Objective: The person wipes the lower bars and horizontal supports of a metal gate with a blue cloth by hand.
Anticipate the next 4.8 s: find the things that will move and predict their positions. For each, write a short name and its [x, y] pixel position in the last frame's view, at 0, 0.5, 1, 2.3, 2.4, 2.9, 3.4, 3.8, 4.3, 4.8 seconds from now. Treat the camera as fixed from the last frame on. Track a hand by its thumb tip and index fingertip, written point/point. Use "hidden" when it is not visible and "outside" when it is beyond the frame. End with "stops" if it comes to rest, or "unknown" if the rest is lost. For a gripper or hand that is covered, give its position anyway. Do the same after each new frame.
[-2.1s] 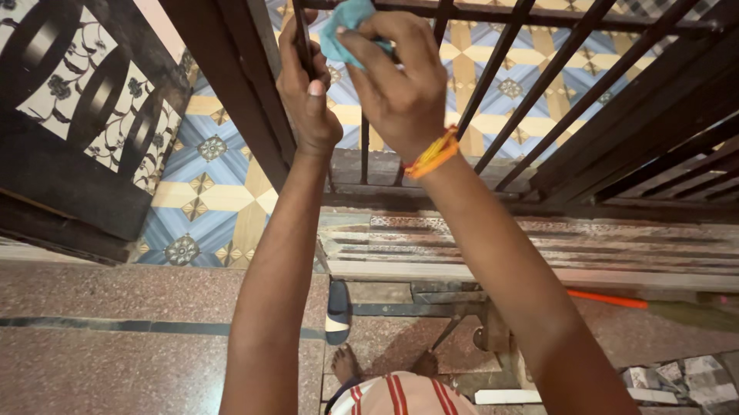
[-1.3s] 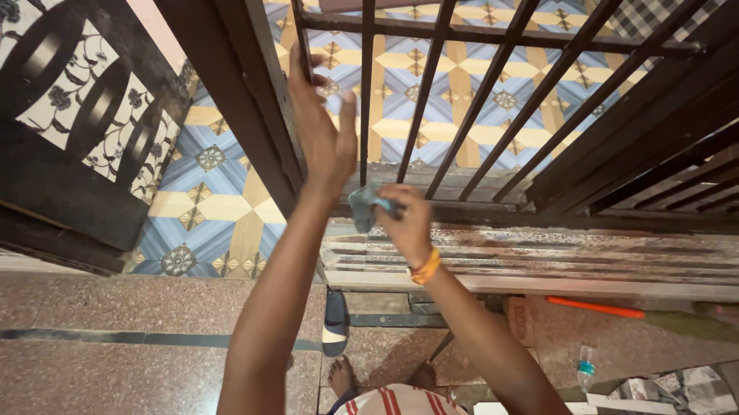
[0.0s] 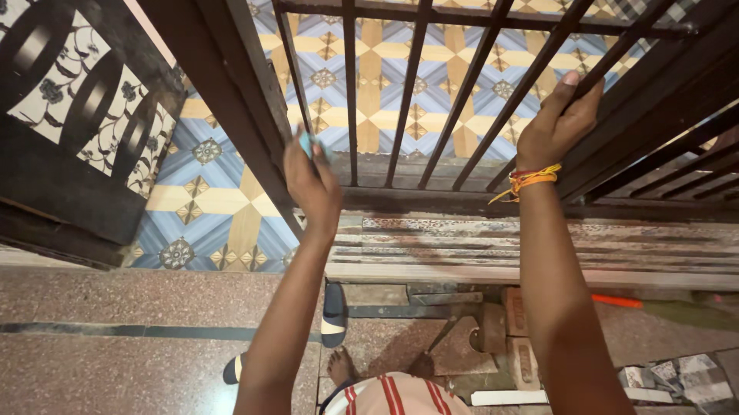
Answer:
blue cloth: [308, 145] [321, 191] [317, 187] [437, 200] [449, 201] [469, 202] [341, 170] [333, 69] [354, 195] [352, 78]
left hand: [314, 147]/[303, 126] [320, 193]/[303, 167] [314, 198]/[315, 179] [455, 226]/[471, 206] [471, 227]/[483, 209] [471, 229]/[495, 212] [346, 177]/[333, 155] [351, 64]/[330, 38] [357, 196]/[350, 184] [363, 80]/[349, 62]
right hand: [574, 74]/[565, 77] [575, 75]/[565, 76] [576, 76]/[566, 78] [581, 81]/[568, 82] [578, 82]/[566, 81] [579, 86]/[569, 90] stops

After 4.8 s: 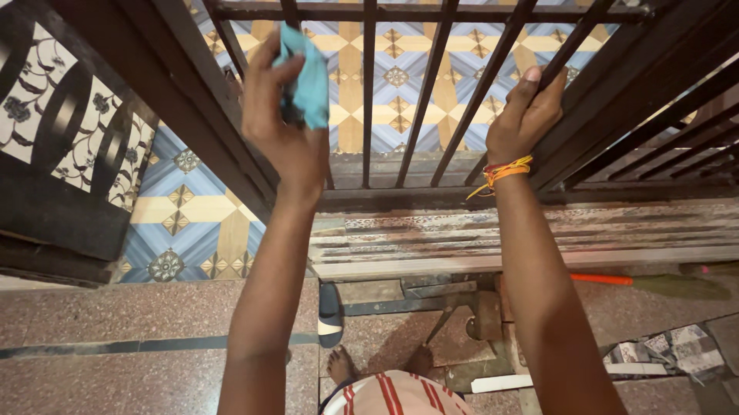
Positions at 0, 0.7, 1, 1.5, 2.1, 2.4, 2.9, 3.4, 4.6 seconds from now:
blue cloth: [306, 76] [363, 178] [377, 106] [379, 153] [377, 144] [382, 83] [373, 189] [380, 116] [382, 97]
left hand: [318, 77]/[301, 61] [363, 185]/[363, 170] [376, 111]/[378, 86] [371, 161]/[375, 139] [374, 151]/[377, 127] [374, 96]/[381, 65] [368, 192]/[369, 178] [370, 131]/[375, 104] [373, 107]/[376, 80]

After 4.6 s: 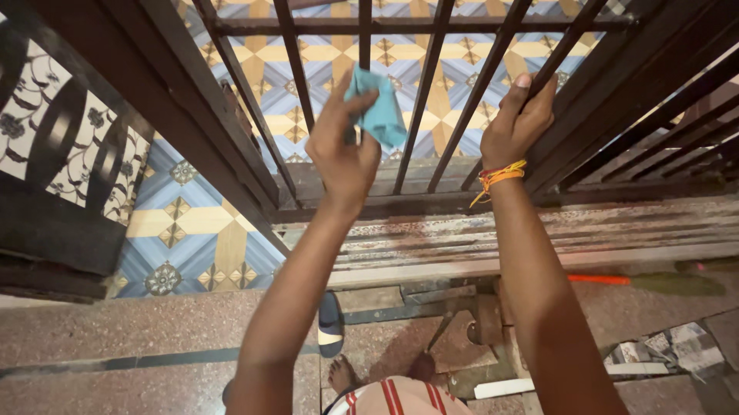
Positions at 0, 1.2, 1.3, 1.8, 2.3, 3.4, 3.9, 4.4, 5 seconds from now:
blue cloth: [376, 108] [379, 128] [379, 138] [372, 197] [376, 94] [380, 115] [369, 212] [396, 214] [453, 75]
left hand: [367, 118]/[370, 92] [369, 137]/[370, 120] [370, 143]/[370, 124] [369, 201]/[366, 191] [359, 111]/[367, 84] [364, 129]/[370, 105] [366, 213]/[363, 202] [397, 218]/[391, 199] [284, 106]/[221, 73]
right hand: [527, 74]/[521, 80] [528, 75]/[522, 78] [529, 75]/[523, 79] [530, 75]/[522, 80] [527, 76]/[521, 80] [530, 76]/[523, 78] [527, 77]/[523, 78] [418, 220]/[423, 183] [452, 96]/[447, 76]

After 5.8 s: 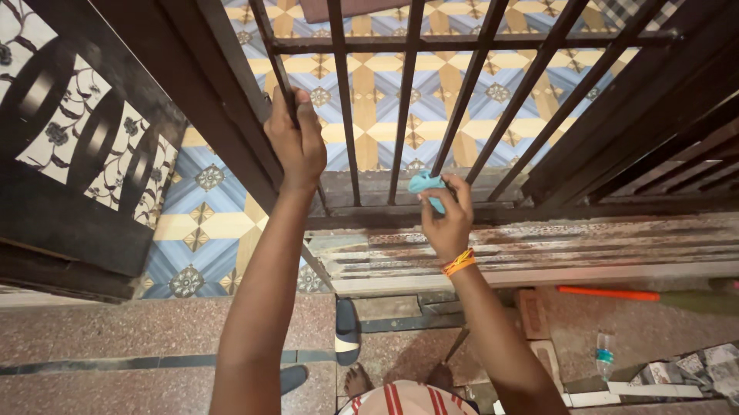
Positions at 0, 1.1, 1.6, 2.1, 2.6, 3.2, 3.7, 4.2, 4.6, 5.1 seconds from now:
blue cloth: [428, 189] [427, 188] [454, 109] [418, 201] [463, 81] [418, 198] [453, 103] [417, 202] [457, 99] [420, 192]
right hand: [424, 196]/[426, 192] [421, 187]/[430, 176] [439, 116]/[453, 97] [414, 204]/[420, 192] [445, 87]/[463, 68] [415, 201]/[420, 190] [438, 106]/[454, 84] [413, 204]/[419, 193] [445, 104]/[459, 82] [416, 195]/[417, 181]

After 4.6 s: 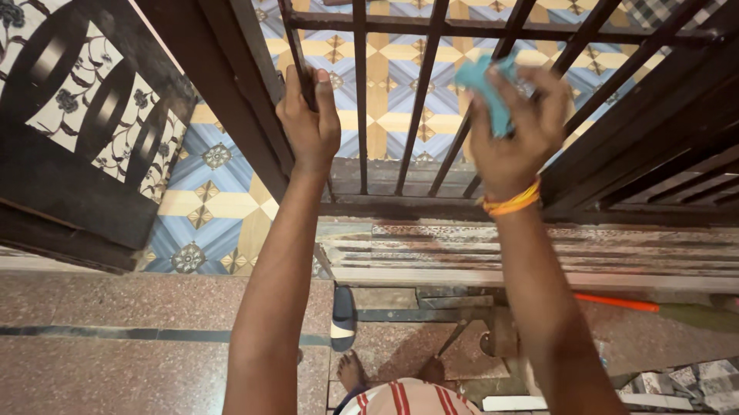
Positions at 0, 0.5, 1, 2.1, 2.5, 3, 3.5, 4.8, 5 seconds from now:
blue cloth: [487, 90] [435, 186] [520, 139] [511, 148] [549, 102] [475, 194] [567, 74] [501, 157] [471, 197]
right hand: [473, 95]/[492, 73] [430, 189]/[434, 174] [507, 140]/[522, 126] [501, 153]/[516, 137] [533, 106]/[555, 95] [471, 196]/[482, 187] [544, 83]/[572, 68] [490, 161]/[506, 151] [466, 201]/[472, 191]

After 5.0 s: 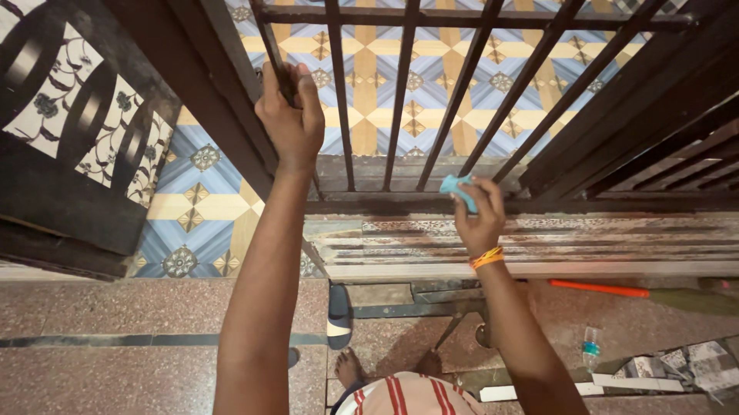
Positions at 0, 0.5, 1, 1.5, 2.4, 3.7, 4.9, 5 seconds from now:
blue cloth: [460, 191] [580, 110] [539, 147] [556, 158] [531, 191] [534, 200] [477, 206] [496, 207]
right hand: [455, 195]/[461, 185] [570, 108]/[593, 100] [529, 149]/[545, 138] [544, 161]/[559, 156] [526, 192]/[538, 185] [527, 204]/[530, 192] [477, 210]/[481, 194] [495, 211]/[500, 197]

